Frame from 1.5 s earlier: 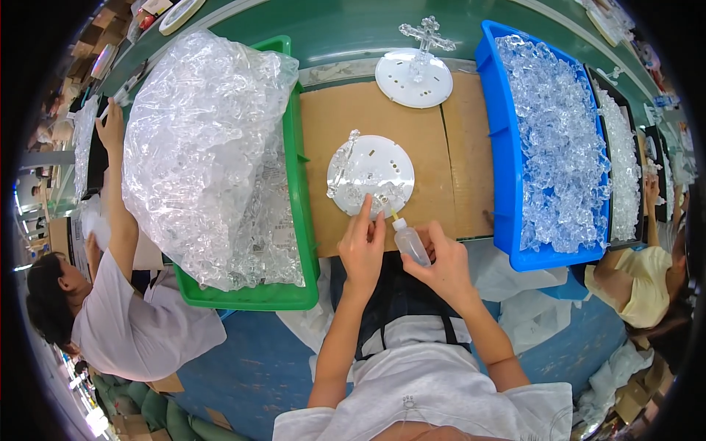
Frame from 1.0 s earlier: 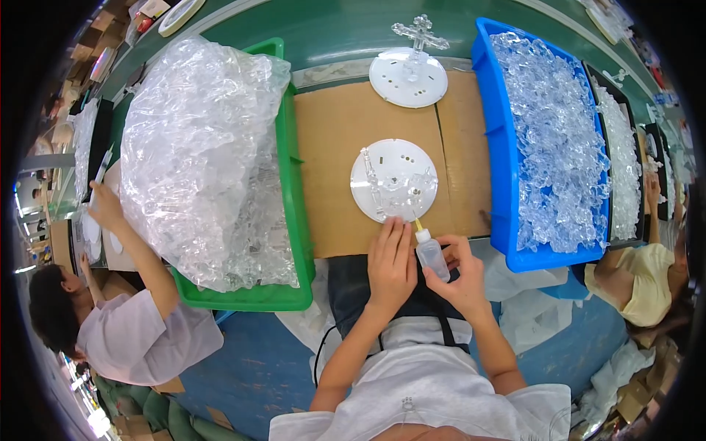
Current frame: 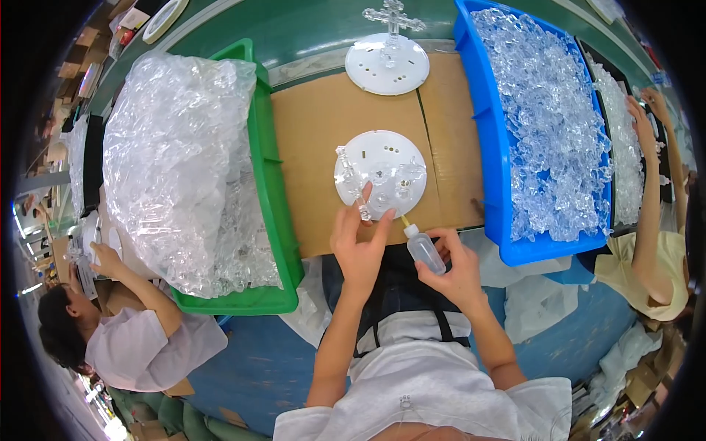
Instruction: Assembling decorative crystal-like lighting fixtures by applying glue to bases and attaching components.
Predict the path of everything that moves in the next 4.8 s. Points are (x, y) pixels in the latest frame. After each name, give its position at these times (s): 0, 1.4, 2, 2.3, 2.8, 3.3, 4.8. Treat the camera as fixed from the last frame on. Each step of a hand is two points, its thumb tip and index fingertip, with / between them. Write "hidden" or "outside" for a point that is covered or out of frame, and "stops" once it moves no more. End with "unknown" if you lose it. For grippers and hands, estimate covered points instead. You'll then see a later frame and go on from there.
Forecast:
small glue bottle with yellow nozzle: (424, 250) (458, 191) (458, 176) stops
white round base with crystal cross: (381, 175) (380, 175) (380, 177) (375, 178) outside outside outside
white round base with crystal cross: hidden (207, 43) (207, 43) (207, 43) (207, 43) (251, 12) (333, 187)
left hand: (386, 213)/(367, 190) (382, 209)/(372, 190) (373, 226)/(363, 209) (359, 214)/(356, 202) (358, 213)/(355, 203) (378, 246)/(378, 231) (343, 271)/(345, 246)
right hand: (420, 265)/(430, 238) (442, 204)/(465, 180) (462, 264)/(452, 230) (378, 162)/(376, 158) outside outside (374, 240)/(365, 223)

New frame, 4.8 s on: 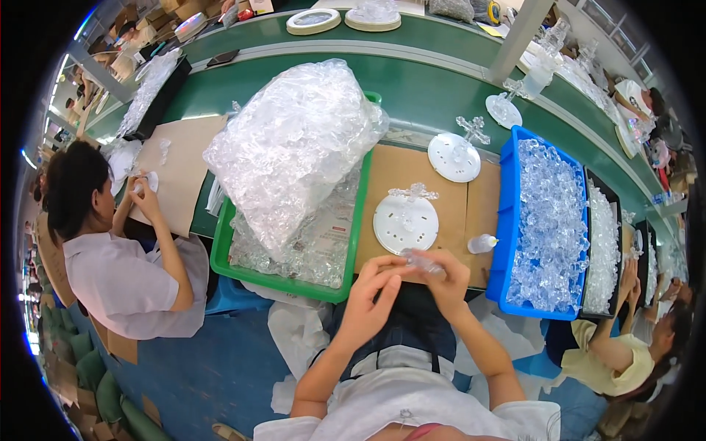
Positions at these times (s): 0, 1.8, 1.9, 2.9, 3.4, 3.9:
white round base with crystal cross: (406, 223) (443, 234) stops
clear crystal figurine: (422, 262) (461, 254) (460, 256) (455, 258) (453, 260) (462, 259)
left hand: (398, 279)/(406, 262) (429, 274)/(426, 246) (432, 279)/(431, 250) (426, 281)/(425, 251) (423, 279)/(426, 251) (431, 284)/(427, 253)
right hand: (417, 269)/(421, 253) (446, 263)/(461, 241) (448, 267)/(462, 244) (442, 267)/(457, 247) (441, 271)/(451, 251) (447, 270)/(460, 252)

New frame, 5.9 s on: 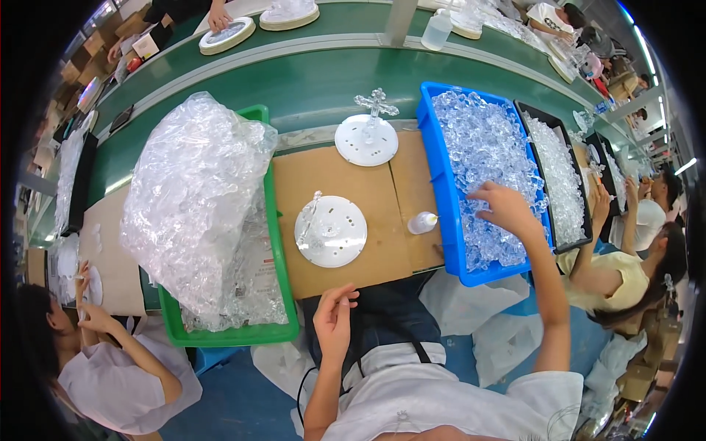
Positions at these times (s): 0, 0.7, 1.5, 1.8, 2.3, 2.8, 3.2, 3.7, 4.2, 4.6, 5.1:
small glue bottle with yellow nozzle: (422, 223) (422, 223) (422, 223) (422, 223) (422, 223) (422, 223) (391, 274) (380, 279) (378, 277) (375, 283) (374, 284)
small clear crystal ornament: hidden (479, 198) (367, 270) (347, 245) (352, 238) stops
left hand: (344, 298)/(350, 287) (356, 294)/(362, 281) (356, 274)/(360, 260) (345, 287)/(329, 267) (354, 274)/(344, 257) (346, 259)/(333, 242) stops
right hand: (482, 205)/(475, 191) (490, 209)/(483, 195) (369, 269)/(367, 255) (349, 246)/(353, 236) (353, 243)/(355, 232) (413, 245)/(435, 222) (387, 284)/(401, 257) (375, 291)/(382, 268) (375, 290)/(380, 267) (373, 295)/(377, 272) (372, 297)/(375, 273)

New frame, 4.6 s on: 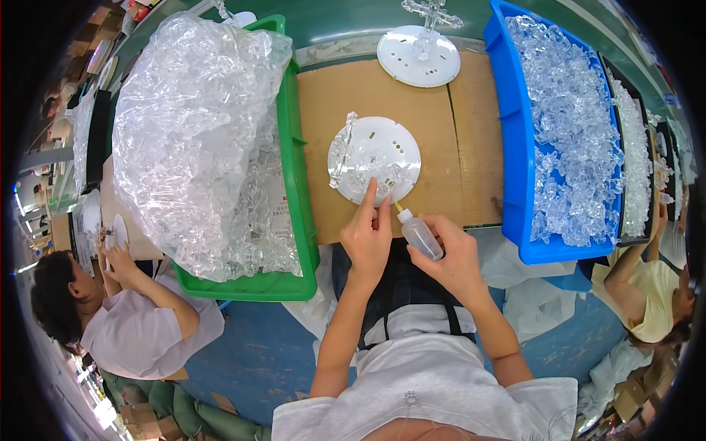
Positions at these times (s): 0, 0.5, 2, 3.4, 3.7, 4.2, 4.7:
small glue bottle with yellow nozzle: (419, 236) (417, 238) (397, 228) (476, 156) stops
white round base with crystal cross: (374, 161) (375, 160) (376, 161) (373, 163) (357, 152) outside outside
white round base with crystal cross: (239, 20) (239, 20) (239, 20) (239, 20) (239, 20) (239, 20) outside
left hand: (385, 199)/(372, 178) (381, 199)/(373, 177) (358, 190)/(343, 171) (365, 214)/(355, 200) (360, 210)/(352, 195) (358, 216)/(354, 202) (397, 257)/(400, 238)
right hand: (414, 247)/(424, 220) (412, 248)/(420, 220) (390, 241)/(399, 216) (441, 229)/(421, 201) (359, 118)/(357, 115) outside outside

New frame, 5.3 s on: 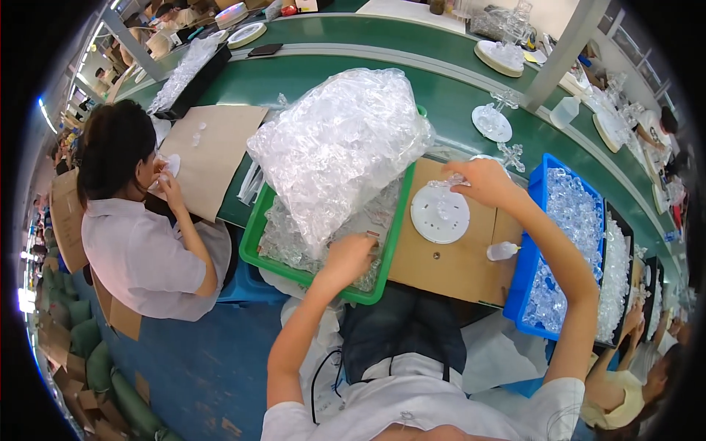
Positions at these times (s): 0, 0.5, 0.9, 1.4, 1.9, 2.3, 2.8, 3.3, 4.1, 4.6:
white round base with crystal cross: (440, 212) (445, 209) (439, 212) (445, 213) (451, 226) (454, 229) (454, 231) (439, 223) stops
clear crystal figurine: hidden (442, 269) (459, 240) (466, 234) (470, 244) (472, 248) (470, 253) (424, 229) stops
small clear crystal ornament: hidden hidden hidden hidden hidden hidden hidden hidden (561, 266) (450, 246)
left hand: (370, 256)/(369, 245) (420, 272)/(414, 268) (432, 228)/(421, 201) (433, 235)/(418, 212) (443, 264)/(438, 243) (443, 268)/(440, 246) (442, 273)/(440, 248) (411, 283)/(397, 256) (443, 292)/(449, 279) (428, 267)/(428, 248)
right hand: (459, 191)/(451, 174) (433, 291)/(440, 252) (467, 240)/(463, 237) (458, 229)/(461, 227) (459, 248)/(466, 239) (460, 253)/(467, 245) (457, 257)/(465, 248) (419, 236)/(431, 227) (552, 271)/(558, 262) (450, 252)/(455, 240)

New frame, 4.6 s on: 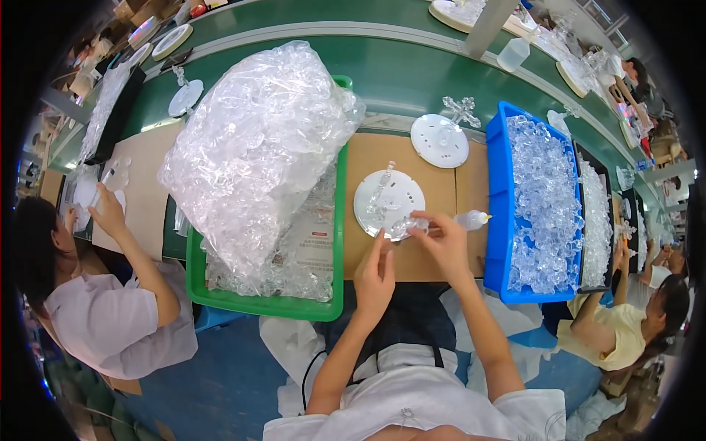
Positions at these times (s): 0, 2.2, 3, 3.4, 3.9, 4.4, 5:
small glue bottle with yellow nozzle: (471, 220) (440, 273) (442, 271) (442, 269) (461, 270) (448, 274) (446, 267)
white round base with crystal cross: (389, 205) (404, 214) stops
small clear crystal ornament: (409, 226) (426, 221) stops
left hand: (390, 255)/(384, 234) (406, 271)/(411, 251) (409, 280)/(416, 260) (393, 263)/(396, 250) (416, 260)/(422, 229) (398, 252)/(391, 233) (402, 243)/(394, 225)
right hand: (410, 235)/(413, 220) (428, 289)/(437, 272) (428, 285)/(438, 274) (428, 286)/(439, 274) (442, 290)/(453, 272) (432, 292)/(440, 273) (426, 289)/(433, 272)

